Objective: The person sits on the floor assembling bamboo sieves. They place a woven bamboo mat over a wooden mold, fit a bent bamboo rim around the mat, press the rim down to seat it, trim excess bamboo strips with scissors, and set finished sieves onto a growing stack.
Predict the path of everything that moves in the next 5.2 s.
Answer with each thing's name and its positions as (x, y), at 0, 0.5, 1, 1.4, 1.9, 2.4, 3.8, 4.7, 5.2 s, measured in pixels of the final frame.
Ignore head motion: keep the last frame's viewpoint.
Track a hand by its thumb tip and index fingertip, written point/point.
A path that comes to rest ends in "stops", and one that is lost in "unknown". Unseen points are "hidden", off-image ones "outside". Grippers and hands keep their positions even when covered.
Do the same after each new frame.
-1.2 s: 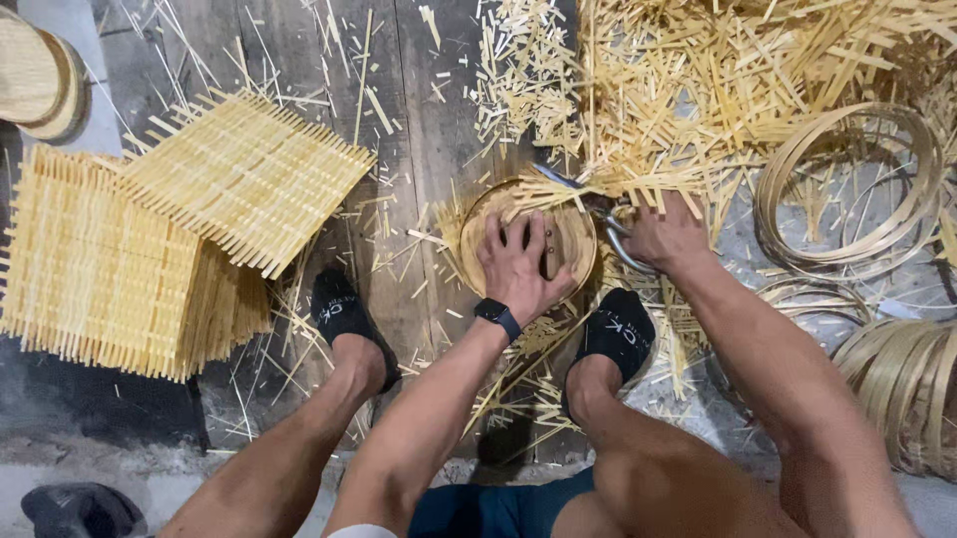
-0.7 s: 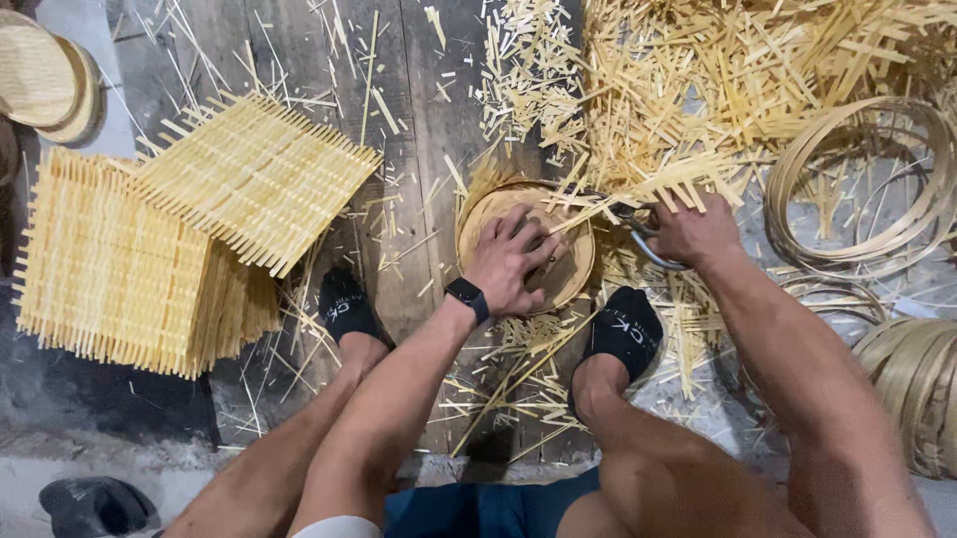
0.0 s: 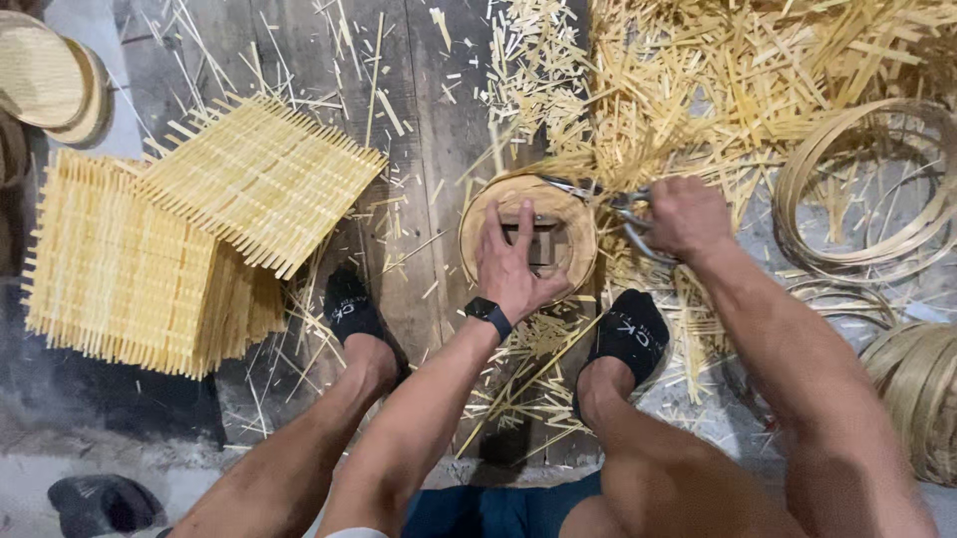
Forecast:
large metal scissors: (613, 205) (630, 209) (665, 193) (663, 202) (725, 179) (691, 269) (687, 212) stops
round wooden mold: (528, 241) (530, 243) (525, 250) (531, 255) (530, 254) (530, 264) (528, 283) (519, 259) (511, 263)
round woven bamboo sieve: (528, 241) (530, 243) (525, 250) (532, 254) (534, 249) (531, 263) (533, 283) (524, 262) (517, 265)
woven bamboo offcut: hidden hidden (681, 178) (669, 203) (643, 115) hidden hidden hidden hidden
left hand: (562, 273)/(527, 196) (543, 294)/(554, 211) (534, 294)/(563, 238) (539, 291)/(570, 258) (546, 294)/(564, 254) (520, 205)/(502, 192) (482, 237)/(474, 241) (469, 280)/(475, 286) (484, 312)/(486, 300)
right hand: (633, 225)/(660, 206) (642, 218)/(672, 194) (658, 231)/(699, 219) (673, 226)/(690, 216) (687, 183)/(725, 181) (651, 263)/(668, 269) (593, 277)/(596, 277) (575, 290)/(576, 297) (596, 308)/(604, 283)

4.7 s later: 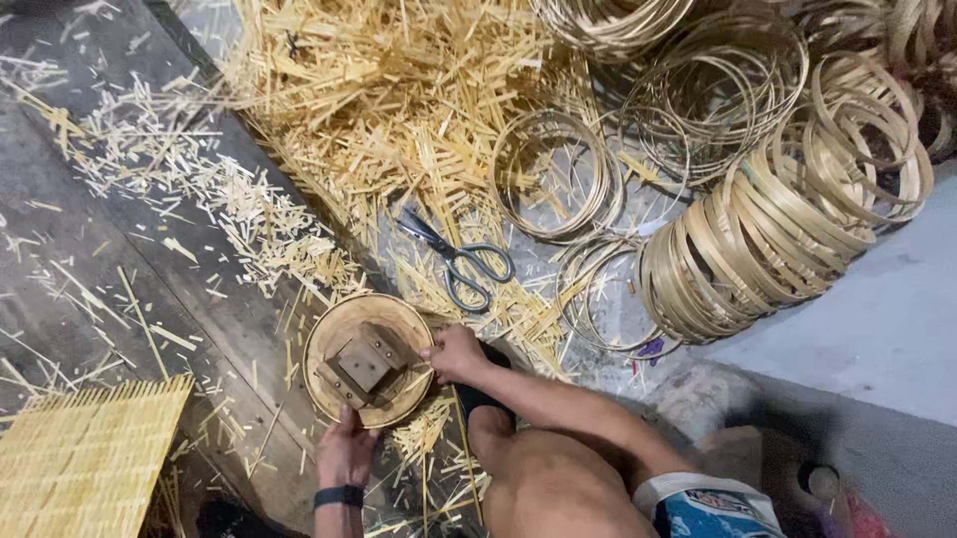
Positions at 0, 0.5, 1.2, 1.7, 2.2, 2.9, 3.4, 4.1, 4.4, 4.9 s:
round wooden mold: (369, 360) (367, 367) (344, 387) (348, 381) (360, 368) (354, 318) (397, 326) (363, 305) (349, 320) hidden
round woven bamboo sieve: (369, 360) (367, 367) (345, 387) (349, 379) (359, 368) (343, 302) (340, 347) outside stops
square woven bamboo mat: (82, 463) (82, 463) (82, 463) (82, 463) (82, 463) (82, 463) (82, 463) (82, 463) (60, 443) (337, 328)
left hand: (343, 406)/(353, 407) (368, 423)/(366, 412) (332, 443)/(332, 438) (337, 437)/(336, 430) (342, 420)/(348, 416) (304, 333)/(297, 316) (294, 378)/(298, 376) (311, 326)/(324, 326) (138, 407)/(96, 395) (388, 410)/(368, 378)
right hand: (423, 353)/(430, 357) (449, 355)/(444, 332) (736, 160)/(742, 147) (830, 98)/(851, 81) outside (345, 350)/(343, 314) (427, 332)/(403, 302) (408, 284)/(389, 289) (403, 319)/(402, 321) (393, 299)/(389, 288)

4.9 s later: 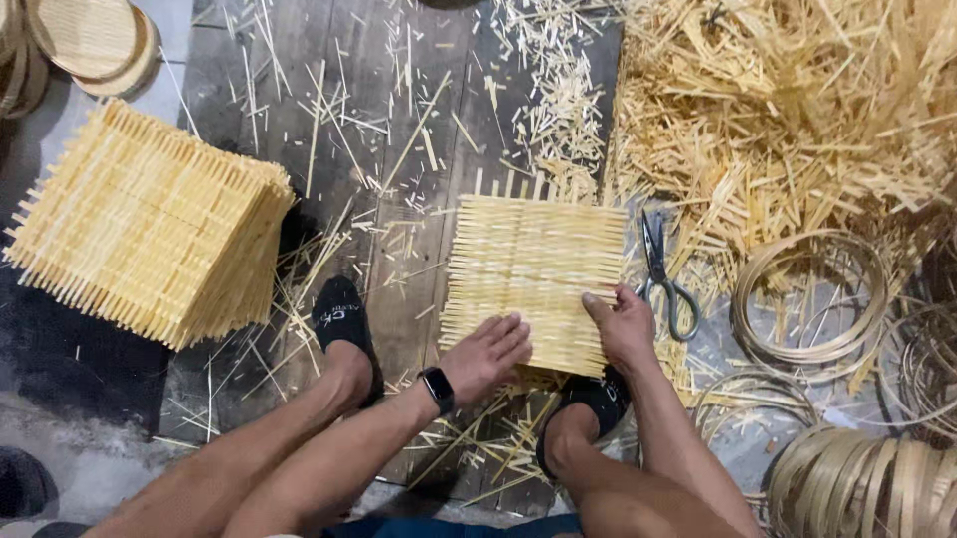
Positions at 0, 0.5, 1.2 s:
left hand: (520, 375)/(535, 342) (460, 280)/(452, 276) (464, 248)/(451, 221)
right hand: (588, 297)/(588, 285) (594, 303)/(607, 300) (870, 374)/(861, 371)

